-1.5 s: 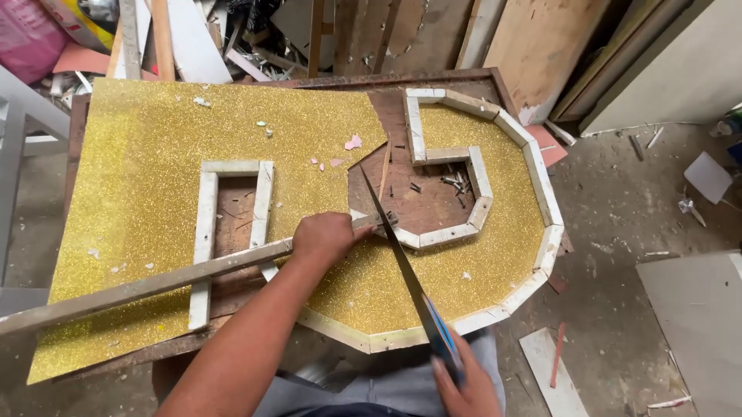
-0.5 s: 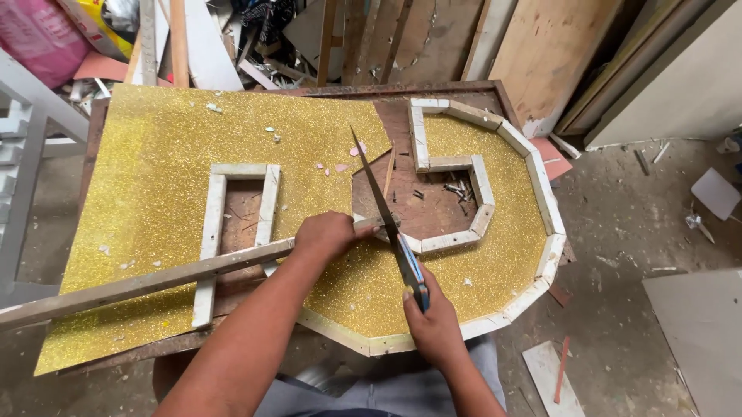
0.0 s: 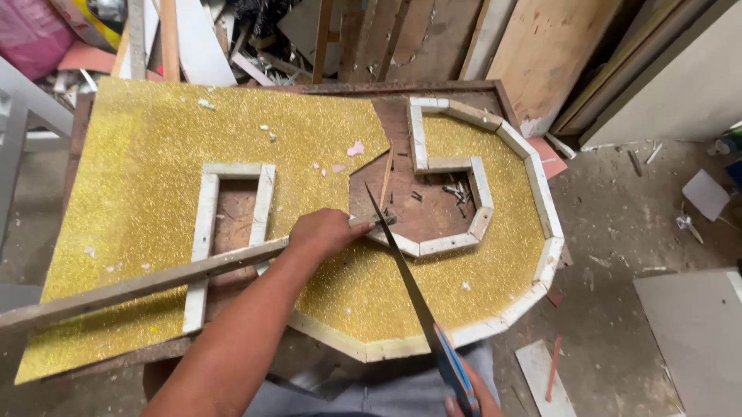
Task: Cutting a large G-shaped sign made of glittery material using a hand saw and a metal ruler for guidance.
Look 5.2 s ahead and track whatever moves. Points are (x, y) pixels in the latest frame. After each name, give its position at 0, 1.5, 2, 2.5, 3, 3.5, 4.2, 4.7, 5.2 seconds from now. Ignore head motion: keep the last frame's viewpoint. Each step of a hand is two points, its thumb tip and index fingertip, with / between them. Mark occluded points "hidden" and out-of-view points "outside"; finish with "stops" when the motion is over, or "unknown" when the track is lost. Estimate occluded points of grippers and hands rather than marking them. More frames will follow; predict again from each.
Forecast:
hand saw with blue handle: (422, 313) (385, 215) (386, 215) (416, 294) (387, 212) (412, 279) (410, 272) (427, 315) (399, 250)
long wooden strip with blue painted side: (185, 273) (169, 266) (176, 267) (190, 263) (186, 263) (190, 262) stops
left hand: (373, 224)/(338, 239) (375, 215)/(334, 236) (373, 209)/(343, 227) (379, 209)/(341, 236) (381, 210)/(340, 237) (379, 210)/(340, 238) (380, 209)/(341, 237) (375, 207)/(343, 239) (381, 210)/(341, 238)
right hand: (444, 381)/(451, 345) (402, 284)/(411, 250) (402, 276)/(409, 244) (434, 369)/(442, 332) (403, 282)/(410, 249) (424, 336)/(433, 303) (433, 348)/(441, 315) (452, 393)/(457, 352) (419, 326)/(428, 293)

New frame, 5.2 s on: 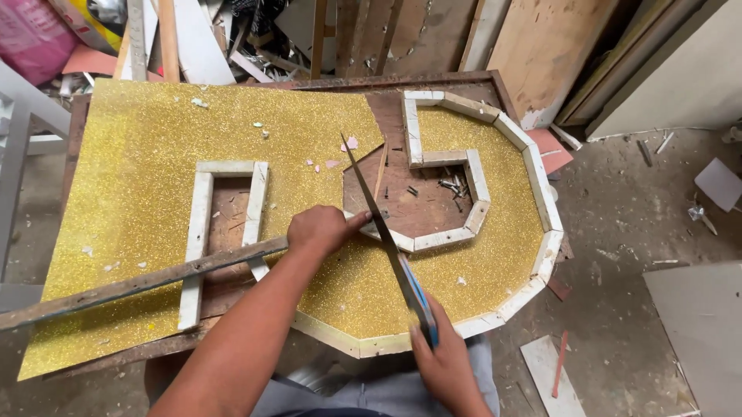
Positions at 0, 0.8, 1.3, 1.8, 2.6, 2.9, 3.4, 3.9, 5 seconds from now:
hand saw with blue handle: (393, 253) (406, 287) (379, 219) (401, 274) (383, 229) (415, 298) (383, 220) (406, 271) (422, 308)
right hand: (414, 330)/(423, 296) (419, 348)/(428, 313) (397, 288)/(403, 256) (424, 350)/(434, 315) (405, 301)/(412, 269) (442, 378)/(447, 340) (403, 291)/(410, 259) (427, 343)/(435, 310) (441, 375)/(449, 338)

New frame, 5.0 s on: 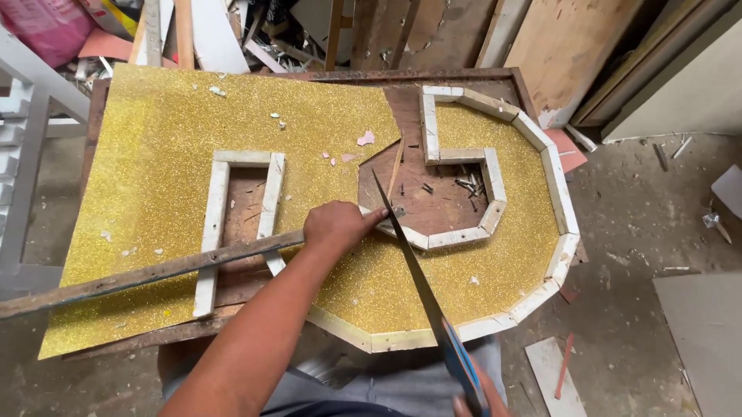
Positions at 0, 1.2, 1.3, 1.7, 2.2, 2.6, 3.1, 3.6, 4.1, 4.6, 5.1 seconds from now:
hand saw with blue handle: (431, 306) (398, 224) (409, 252) (402, 228) (436, 314) (393, 209) (394, 212) (405, 243) (406, 246) (439, 327) (420, 293)
left hand: (387, 208)/(349, 239) (391, 209)/(349, 235) (390, 209)/(348, 236) (389, 213)/(349, 237) (388, 212)/(349, 238) (386, 204)/(350, 238) (383, 236)/(351, 237) (386, 229)/(349, 240) (375, 232)/(350, 241) (383, 226)/(352, 238) (386, 224)/(348, 234)
right hand: (448, 374)/(457, 338) (416, 297)/(426, 265) (429, 329)/(438, 297) (420, 302)/(428, 272) (463, 397)/(471, 359) (407, 278)/(415, 249) (408, 285)/(423, 247) (421, 316)/(435, 280) (422, 325)/(435, 291) (442, 374)/(455, 338) (443, 383)/(456, 346)

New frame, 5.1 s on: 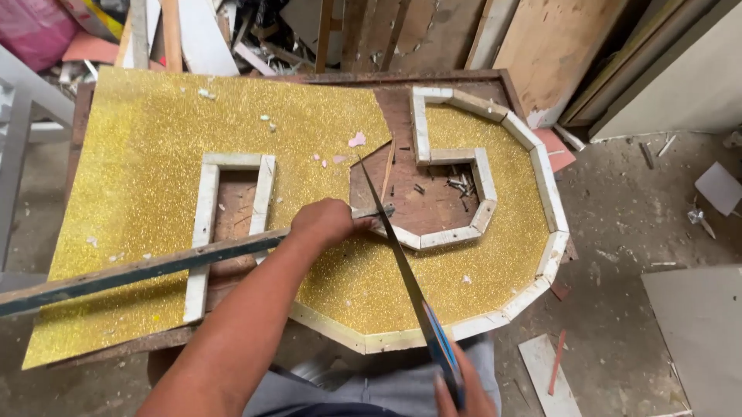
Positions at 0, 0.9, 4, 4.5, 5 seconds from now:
hand saw with blue handle: (415, 292) (423, 306) (428, 305) (425, 311) (469, 211)
long wooden strip with blue painted side: (191, 258) (194, 258) (192, 274) (189, 273) (181, 276)
left hand: (380, 223)/(343, 235) (377, 223)/(343, 236) (379, 233)/(340, 239) (378, 229)/(339, 237) (361, 245)/(345, 231)
right hand: (439, 381)/(452, 344) (454, 394)/(463, 356) (460, 383)/(469, 346) (457, 398)/(466, 365) (458, 289)/(473, 258)

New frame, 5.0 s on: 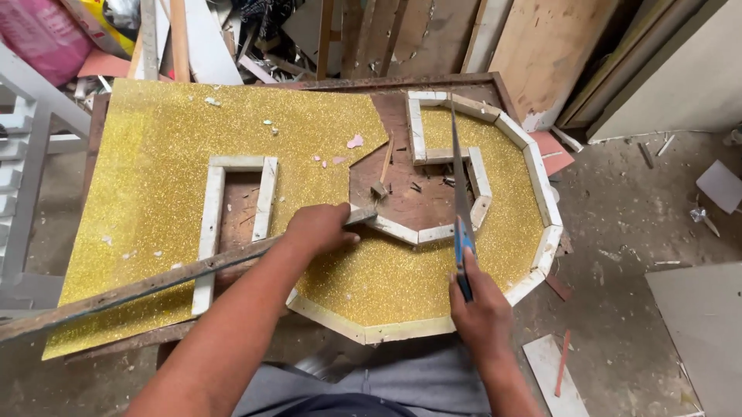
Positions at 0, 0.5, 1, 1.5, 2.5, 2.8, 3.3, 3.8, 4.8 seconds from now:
hand saw with blue handle: (461, 206) (420, 217) stops
long wooden strip with blue painted side: (185, 273) (173, 277) (169, 276) (160, 280) (214, 172) (297, 119) (308, 118) (272, 122) (257, 118)
gold glitter sign with white wooden edging: (320, 191) (320, 191) (320, 191) (320, 191) (320, 191) (320, 191) (320, 191) (308, 197) (260, 196)
left hand: (358, 242)/(343, 228) (359, 243)/(342, 225) (357, 234)/(341, 224) (340, 241)/(340, 227) (293, 227)/(294, 231) (307, 197)/(311, 158) (226, 228)/(189, 221) (211, 254)/(192, 261) (297, 250)/(273, 237)
right hand: (452, 280)/(465, 250) (388, 194)/(380, 168) (346, 85)/(368, 34) (369, 234)/(365, 217) (419, 347)/(400, 300) (372, 321)/(378, 289) (361, 299)/(374, 272) (357, 318)/(370, 286) (317, 279)/(326, 251)

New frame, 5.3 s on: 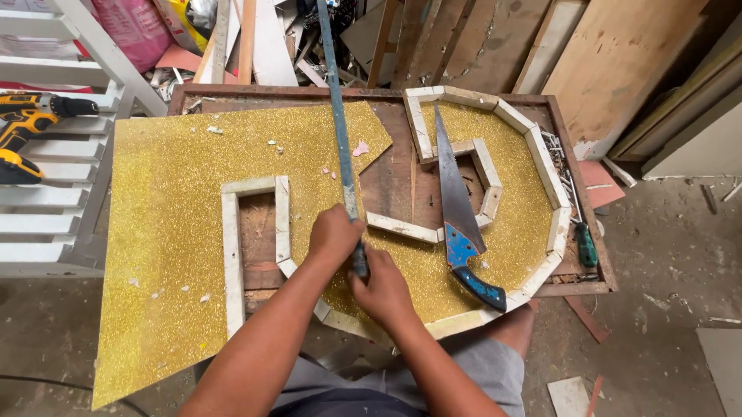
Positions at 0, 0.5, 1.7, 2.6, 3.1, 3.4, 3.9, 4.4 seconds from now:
long wooden strip with blue painted side: (337, 104) (334, 85) (337, 89) (338, 94) stops
left hand: (362, 225)/(347, 222) (359, 184)/(343, 183) (367, 189)/(346, 180) stops
right hand: (351, 275)/(364, 247) (365, 235)/(376, 209) (361, 231)/(371, 210) (362, 229)/(370, 211) (370, 231)/(371, 210) stops

